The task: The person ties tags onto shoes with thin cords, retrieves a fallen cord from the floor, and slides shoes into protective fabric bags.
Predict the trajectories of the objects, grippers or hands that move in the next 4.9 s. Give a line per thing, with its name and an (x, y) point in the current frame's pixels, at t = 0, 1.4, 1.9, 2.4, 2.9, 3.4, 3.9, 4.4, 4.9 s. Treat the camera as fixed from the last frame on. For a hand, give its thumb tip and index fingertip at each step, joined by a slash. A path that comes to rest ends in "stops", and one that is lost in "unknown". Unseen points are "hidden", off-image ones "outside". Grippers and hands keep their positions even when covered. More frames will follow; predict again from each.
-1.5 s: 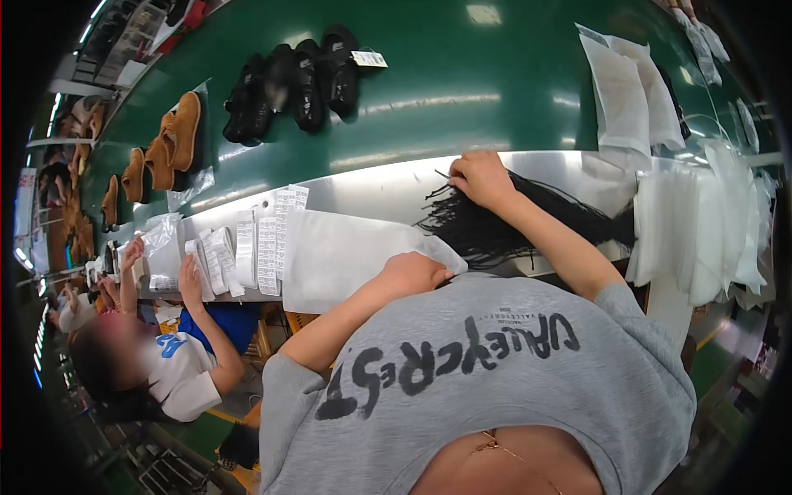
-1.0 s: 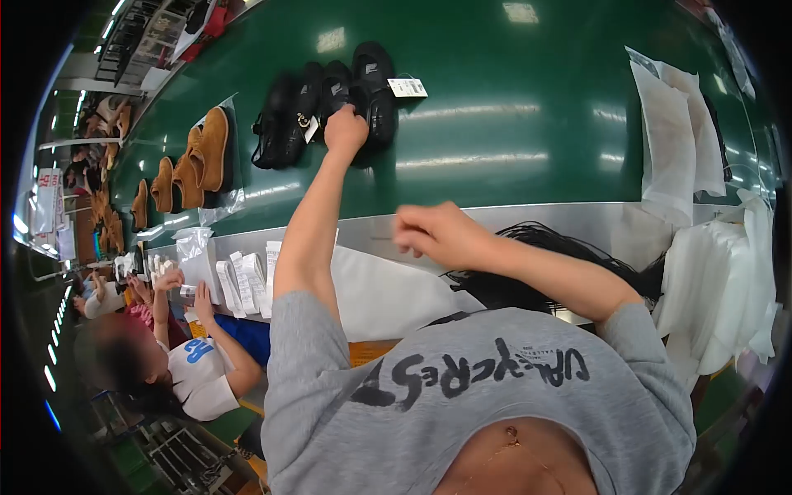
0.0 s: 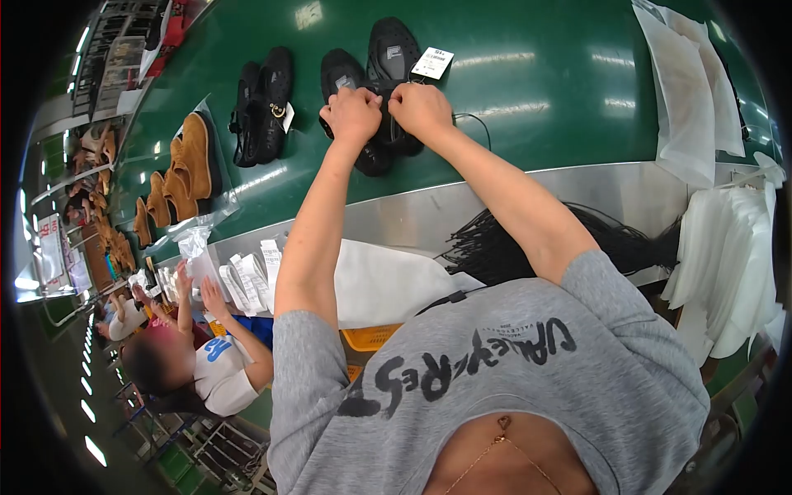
black strap shoe: (353, 109) (361, 107) (365, 106) (370, 104) (372, 106) (353, 149) (378, 97) (387, 93) (391, 92)
black strap shoe with tag: (396, 83) (404, 81) (410, 80) (414, 79) (419, 79) (387, 109) (407, 75) (429, 66) (439, 61)
thin black cord: (474, 120) (479, 116) (484, 114) (489, 110) (396, 94) (349, 105) (443, 144) (462, 147) (468, 154)
left hand: (376, 100)/(371, 102) (387, 103)/(383, 99) (390, 101)/(386, 98) (394, 96)/(392, 95) (378, 96)/(371, 95) (325, 89)/(324, 87) (407, 125)/(396, 119) (400, 110)/(397, 109) (407, 113)/(403, 109)
right hand: (396, 100)/(397, 101) (404, 96)/(405, 95) (408, 100)/(407, 96) (413, 101)/(411, 97) (409, 101)/(413, 93) (343, 98)/(341, 89) (391, 110)/(397, 108) (415, 105)/(417, 101) (413, 103)/(415, 101)

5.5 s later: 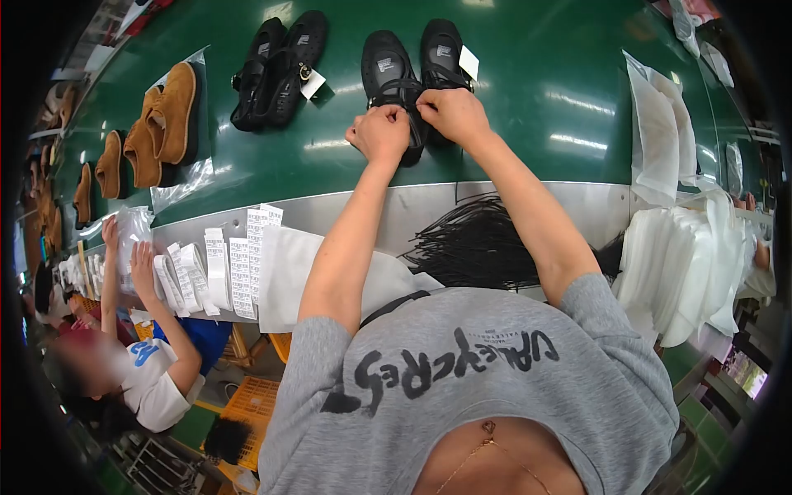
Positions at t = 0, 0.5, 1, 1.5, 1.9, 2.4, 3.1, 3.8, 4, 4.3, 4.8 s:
black strap shoe: (391, 94) (394, 92) (430, 102) stops
black strap shoe with tag: (443, 77) (448, 75) (456, 80) (482, 80) stops
thin black cord: (450, 155) (449, 153) (375, 115) (439, 97) (493, 87) (460, 108) (488, 125) (485, 91) (482, 115) (476, 117) (498, 126)
left hand: (399, 113)/(399, 113) (409, 113)/(406, 110) (338, 130)/(334, 136) (329, 98)/(325, 102) (444, 102)/(440, 99) (449, 91)/(451, 88) (472, 117)/(467, 119) (484, 91)/(491, 86) (478, 110)/(485, 107) (473, 117)/(473, 114) (486, 142)/(483, 143)
right hand: (425, 105)/(423, 103) (419, 108)/(420, 105) (465, 106)/(469, 82) (542, 71)/(546, 69) (564, 33)/(554, 30) (454, 92)/(434, 97) (491, 150)/(499, 146) (486, 88)/(482, 92) (482, 114)/(479, 112) (483, 117)/(478, 109) (519, 101)/(515, 96)

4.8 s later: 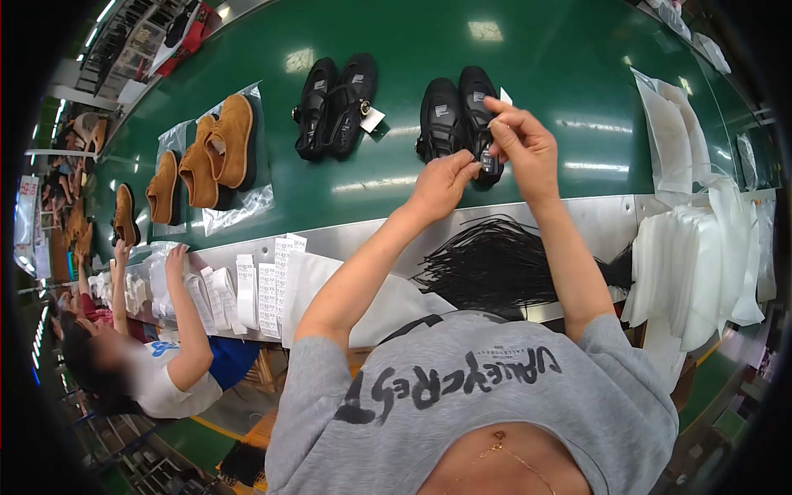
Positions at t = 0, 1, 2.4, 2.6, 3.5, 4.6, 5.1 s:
black strap shoe: (442, 124) (599, 126) (616, 122) stops
black strap shoe with tag: (480, 118) (617, 121) (635, 117) stops
black strap shoe: (316, 109) (382, 115) (390, 103) (391, 105) (398, 105) (408, 107) (413, 104)
black strap shoe with tag: (353, 105) (416, 118) (430, 105) (428, 112) (436, 108) (446, 110) (450, 109)
left hand: (477, 167)/(476, 169) (402, 141)/(395, 132) (412, 137)/(406, 127) (397, 132)/(397, 127) (413, 128)/(412, 125) (428, 122)/(425, 119) (431, 125)/(431, 124)
right hand: (494, 125)/(490, 121) (611, 117)/(624, 106) (400, 97)/(399, 96) (431, 123)/(429, 122) (425, 126)/(424, 124) (438, 121)/(439, 120) (449, 118)/(448, 117)

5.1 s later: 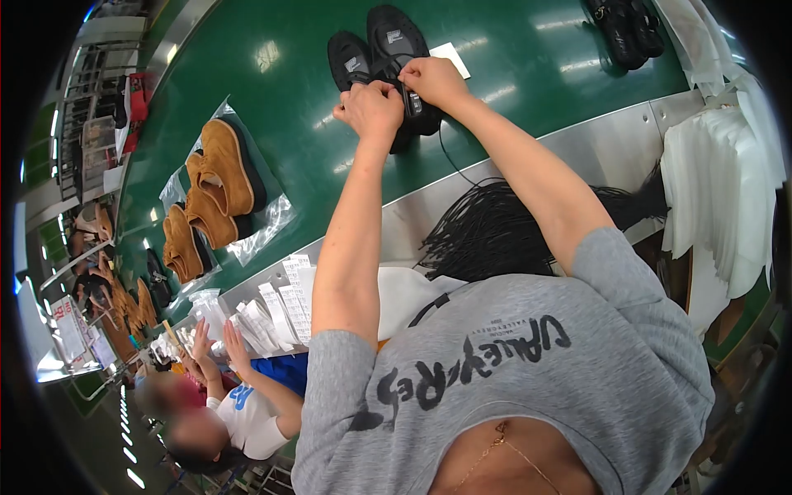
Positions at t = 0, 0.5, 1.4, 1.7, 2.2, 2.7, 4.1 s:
black strap shoe: (358, 82) (362, 78) (371, 73) (374, 71) (378, 68) (394, 80) (406, 64)
black strap shoe with tag: (402, 68) (407, 67) (415, 64) (417, 61) (423, 59) (428, 57) (451, 38)
thin black cord: (442, 136) (456, 128) (458, 134) (465, 132) (463, 133) (406, 73) (427, 79)
left hand: (389, 93)/(389, 91) (392, 89)/(393, 87) (407, 82)/(404, 77) (408, 80)/(405, 77) (416, 71)/(411, 70) (346, 64)/(347, 66) (422, 84)/(420, 85)
right hand: (406, 77)/(405, 76) (418, 88)/(418, 82) (420, 76)/(421, 76) (425, 78)/(430, 77) (428, 74)/(428, 74) (428, 72)/(432, 68) (432, 70)/(437, 69)

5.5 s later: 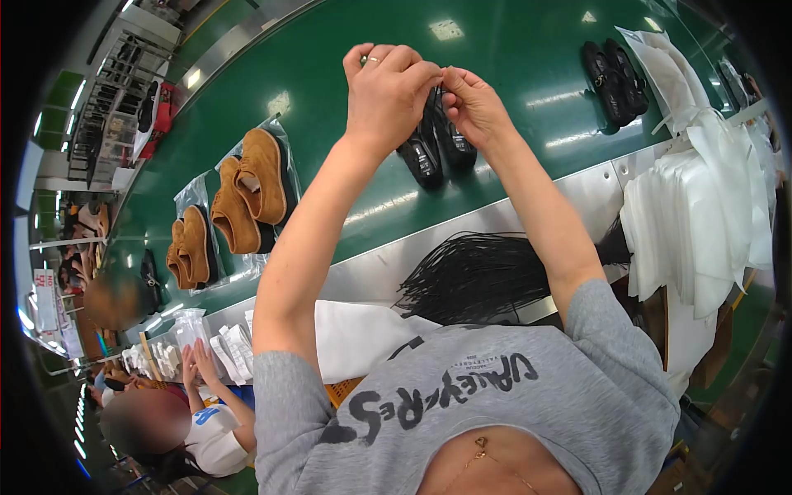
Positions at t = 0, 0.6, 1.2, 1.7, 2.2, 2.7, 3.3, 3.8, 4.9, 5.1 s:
thin black cord: (439, 84) (462, 110) (456, 109) (444, 126) (458, 130) (474, 125) (475, 194) (475, 194) hidden hidden
left hand: (431, 75)/(432, 72) (438, 118)/(433, 124) (445, 107)/(448, 97) (462, 129)/(459, 126) (460, 134)/(469, 131) (474, 147)/(472, 153) (407, 345)/(365, 319) unknown
right hand: (450, 68)/(441, 71) (455, 118)/(457, 119) (455, 100)/(450, 108) (466, 137)/(470, 138) (479, 140)/(477, 136) (515, 115)/(507, 115) (535, 266)/(550, 240) (505, 310)/(504, 255) (520, 321)/(535, 282) (583, 312)/(588, 299)

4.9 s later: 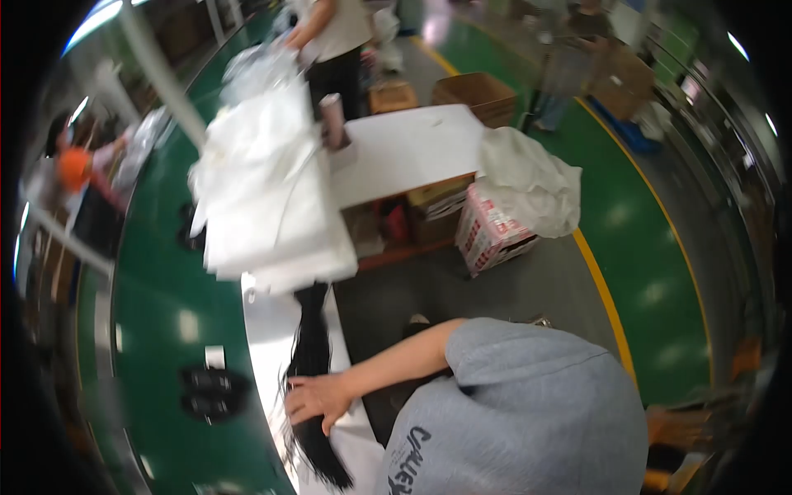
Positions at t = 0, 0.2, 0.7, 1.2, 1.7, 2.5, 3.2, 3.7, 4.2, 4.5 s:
large pedestal fan: (553, 49) (553, 49) (553, 49) (553, 49) (553, 49) (553, 49) (501, 50) (547, 78) (540, 76) (522, 56)
left hand: (325, 487)/outside (300, 433)/(278, 428) (481, 224)/(479, 213) (545, 232)/(547, 228) (607, 223)/(602, 221) (611, 161)/(604, 160) (608, 150)/(604, 155) (594, 133)/(590, 137) stops
right hand: (331, 437)/(295, 423) (348, 358)/(338, 350) (521, 209)/(521, 205) (617, 278)/(619, 278) (636, 189)/(635, 188) (589, 92)/(586, 91) (521, 65)/(517, 62) (534, 60)/(530, 58) stops

